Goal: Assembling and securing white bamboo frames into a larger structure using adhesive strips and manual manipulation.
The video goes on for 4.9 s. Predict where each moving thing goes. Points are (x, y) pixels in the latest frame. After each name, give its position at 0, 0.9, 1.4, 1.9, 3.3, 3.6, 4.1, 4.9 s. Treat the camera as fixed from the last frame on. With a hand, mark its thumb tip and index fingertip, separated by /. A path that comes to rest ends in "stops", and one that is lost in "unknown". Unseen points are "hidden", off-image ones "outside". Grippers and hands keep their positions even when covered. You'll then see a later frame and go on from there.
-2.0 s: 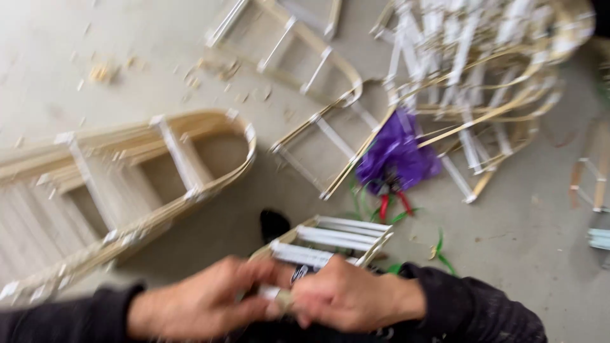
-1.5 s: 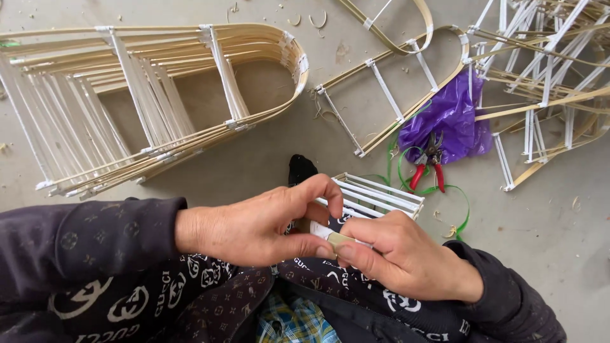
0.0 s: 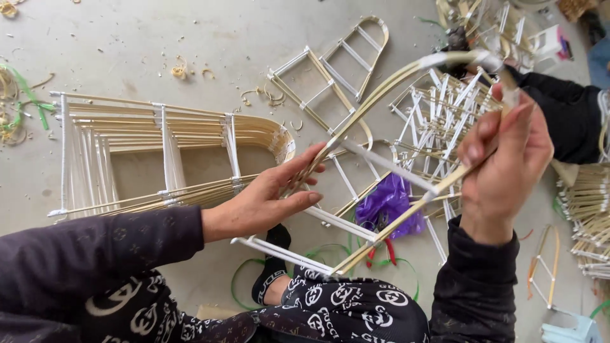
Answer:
arched bamboo frame with doubled white rungs: (376, 171) (148, 180) (165, 159) (171, 168) (179, 168) (181, 169) (178, 166) (242, 84)
left hand: (315, 200)/(325, 144) (104, 117)/(130, 83) (46, 181)/(43, 158) (69, 203)/(57, 171) (73, 211)/(49, 167) (82, 207)/(56, 163) (81, 206)/(73, 179) (129, 65)/(142, 65)
right hand: (530, 110)/(495, 104) (310, 129)/(308, 113) (309, 155)/(304, 142) (309, 155)/(305, 142) (310, 154)/(307, 143) (308, 154)/(306, 142) (301, 154)/(302, 150) (294, 168)/(293, 165)

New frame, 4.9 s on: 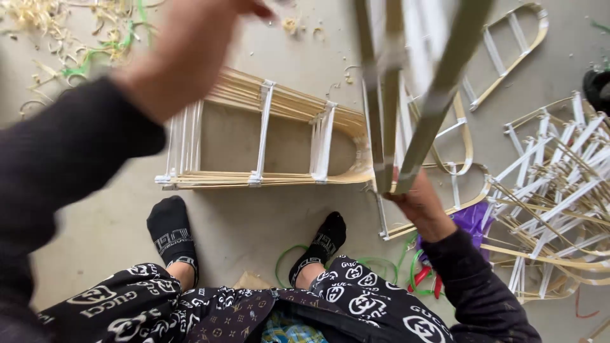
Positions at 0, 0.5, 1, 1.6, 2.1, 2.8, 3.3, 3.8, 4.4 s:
arched bamboo frame with doubled white rungs: (386, 67) (462, 64) (461, 104) (464, 196) (445, 202) (369, 152) (340, 165) (434, 196) (466, 222)
arched bamboo frame with thin white rungs: (443, 81) (563, 99) (512, 178) (408, 189) (408, 189) (408, 189) (408, 189) (408, 189) hidden
knife with wooden handle: hidden hidden hidden (389, 313) (389, 313) (376, 282) (383, 285) (374, 297) outside
left hand: (290, 18)/(301, 19) (401, 78)/(412, 79) (394, 131)/(410, 135) (378, 219)/(375, 225) (372, 238)/(369, 244) (341, 200)/(338, 222) (355, 192)/(346, 208) (335, 212)/(338, 215) (327, 220)/(336, 227)
right hand: (388, 170)/(387, 166) (373, 200)/(366, 202) (402, 252)/(408, 247) (370, 260)/(377, 257) (344, 257)/(351, 250) (374, 283)/(380, 277) (360, 277)/(364, 273) (360, 283)/(362, 279) (382, 256)/(377, 215)

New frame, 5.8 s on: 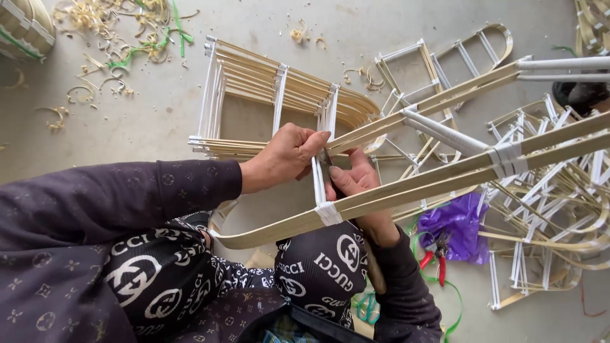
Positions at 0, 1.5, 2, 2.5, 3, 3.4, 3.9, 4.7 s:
arched bamboo frame with doubled white rungs: (448, 138) (466, 155) (467, 146) (438, 152) (435, 166) (425, 137) (356, 52) (268, 41)
knife with wooden handle: (353, 219) (353, 217) (356, 219) (372, 220) (380, 224) (377, 238) hidden hidden
left hand: (327, 134)/(320, 163) (328, 133)/(323, 160) (328, 135)/(324, 160) (316, 149)/(311, 176) (314, 153)/(308, 179) (314, 144)/(316, 168) (287, 67)/(292, 81) outside/(196, 27)
right hand: (332, 169)/(332, 143) (336, 167)/(332, 144) (335, 166)/(331, 144) (364, 167)/(363, 150) (378, 174)/(377, 151) (372, 190)/(383, 171) (401, 205)/(396, 193) (392, 101)/(382, 87)

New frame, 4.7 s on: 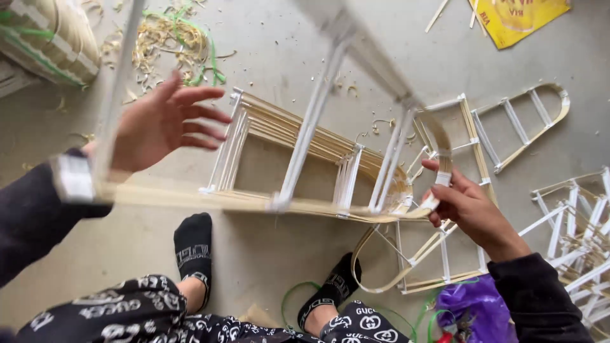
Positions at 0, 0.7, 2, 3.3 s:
arched bamboo frame with doubled white rungs: (305, 124) (315, 127) (329, 163) (329, 163)
left hand: (179, 75)/(227, 96) (219, 117)/(218, 104) (336, 336)/(329, 335) (323, 342)/(307, 327)
right hand: (436, 186)/(425, 162) (420, 182)/(425, 172) (454, 204)/(452, 202) (445, 207)/(443, 203)

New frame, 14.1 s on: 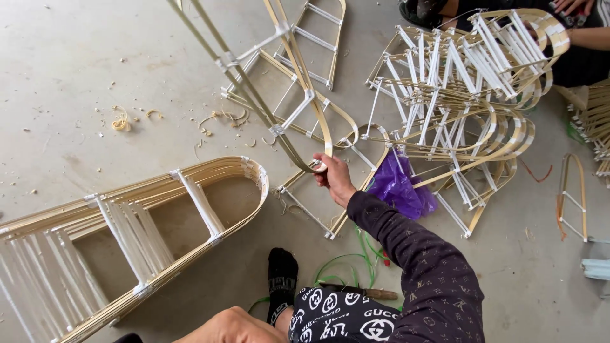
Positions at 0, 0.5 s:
arched bamboo frame with thin white rungs: (262, 62) (162, 103)
right hand: (323, 157)/(315, 158) (294, 141)/(285, 145)

